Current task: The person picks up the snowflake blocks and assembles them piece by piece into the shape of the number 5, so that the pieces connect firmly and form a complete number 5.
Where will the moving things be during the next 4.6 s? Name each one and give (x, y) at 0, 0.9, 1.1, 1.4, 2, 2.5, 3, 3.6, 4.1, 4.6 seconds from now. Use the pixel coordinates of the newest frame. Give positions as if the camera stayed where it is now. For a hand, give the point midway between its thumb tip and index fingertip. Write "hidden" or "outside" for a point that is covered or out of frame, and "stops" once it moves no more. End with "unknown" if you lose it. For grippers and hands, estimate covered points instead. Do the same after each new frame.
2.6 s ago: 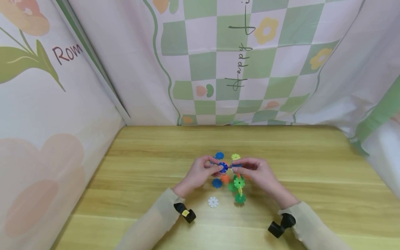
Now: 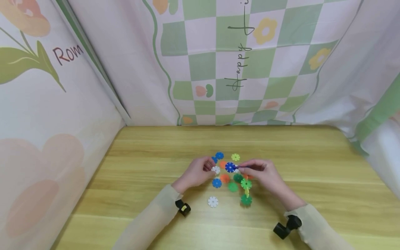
white snowflake block: (216, 170) (217, 167) (218, 168) (219, 169) (222, 169) (223, 170) (224, 173) stops
left hand: (224, 170) (225, 168) (226, 169) (227, 170) (230, 171) (231, 172) (233, 175) stops
right hand: (248, 168) (247, 169) (247, 169) (246, 170) (243, 168) (239, 172) (240, 175) stops

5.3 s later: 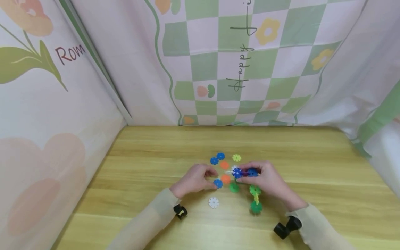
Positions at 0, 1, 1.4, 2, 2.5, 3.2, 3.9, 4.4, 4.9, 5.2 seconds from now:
blue snowflake block: (218, 183) (218, 184) (219, 183) (218, 179) (218, 171) (220, 170) stops
left hand: (226, 182) (226, 184) (226, 183) (226, 179) (226, 173) (229, 168) stops

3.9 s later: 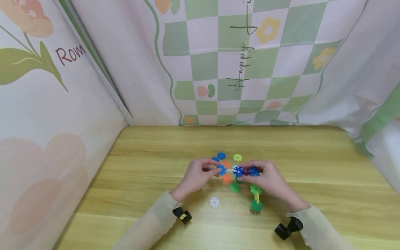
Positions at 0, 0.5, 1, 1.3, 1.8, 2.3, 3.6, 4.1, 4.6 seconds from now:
multicolored snowflake block assembly: (254, 172) (252, 173) (251, 174) (251, 174) (253, 174) (251, 175) (251, 169) (249, 162) (240, 155)
right hand: (247, 173) (246, 174) (245, 175) (245, 175) (246, 175) (245, 176) (245, 171) (250, 163) (258, 170)

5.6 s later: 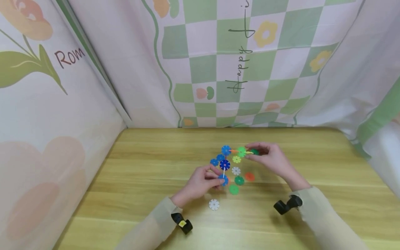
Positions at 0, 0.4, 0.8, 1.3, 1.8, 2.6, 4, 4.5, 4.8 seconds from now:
multicolored snowflake block assembly: (226, 151) (218, 147) (212, 144) (208, 144) (209, 144) (209, 144) (212, 146) (208, 143) (207, 142)
white snowflake block: (224, 173) (219, 167) (216, 164) (212, 163) (213, 163) (214, 165) (214, 166) (211, 164) (210, 161)
blue snowflake block: (223, 181) (220, 174) (217, 171) (213, 170) (213, 170) (215, 172) (215, 174) (213, 172) (211, 169)
orange snowflake block: (250, 178) (250, 178) (250, 178) (248, 175) (240, 169) (229, 170) (222, 173) (220, 171) (218, 168)
left hand: (231, 179) (226, 173) (223, 170) (219, 170) (219, 171) (221, 172) (221, 174) (218, 171) (217, 169)
right hand: (254, 152) (260, 153) (257, 173) (253, 177) (247, 171) (237, 171) (232, 175) (233, 174) (229, 188)

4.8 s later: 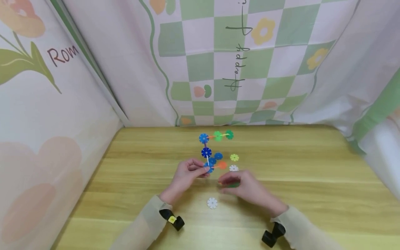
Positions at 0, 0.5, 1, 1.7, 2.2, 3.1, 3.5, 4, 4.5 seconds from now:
white snowflake block: (212, 203) (212, 203) (212, 202) (213, 197) (225, 178) (227, 168) (226, 168) stops
right hand: (227, 187) (219, 200) (218, 202) (221, 197) (233, 177) (236, 166) (235, 166) stops

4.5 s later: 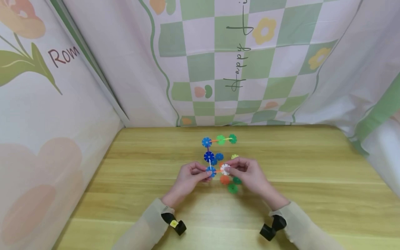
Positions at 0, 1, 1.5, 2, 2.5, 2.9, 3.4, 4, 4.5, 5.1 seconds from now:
multicolored snowflake block assembly: (207, 144) (199, 152) (206, 177) (206, 183) (201, 185) (202, 185) (204, 186) (202, 186) stops
white snowflake block: (210, 165) (211, 166) (212, 178) (212, 183) (208, 184) (209, 182) (211, 185) (209, 185) (208, 185) (208, 188)
blue snowflake block: (211, 172) (216, 171) (219, 180) (218, 183) (214, 182) (215, 182) (218, 183) (216, 184) (215, 185) (215, 188)
orange snowflake block: (218, 171) (222, 167) (221, 174) (218, 176) (213, 174) (214, 174) (216, 176) (215, 176) (214, 177) (215, 181)
white snowflake block: (225, 169) (227, 163) (223, 167) (218, 169) (212, 167) (212, 166) (214, 168) (214, 169) (214, 169) (215, 172)
blue snowflake block: (219, 157) (219, 157) (219, 157) (219, 157) (219, 157) (219, 156) (219, 156) (220, 155) (222, 161) (222, 166)
right hand: (233, 167) (237, 162) (235, 166) (230, 168) (230, 157) (227, 156) (228, 156) (228, 156) (232, 162) (231, 166)

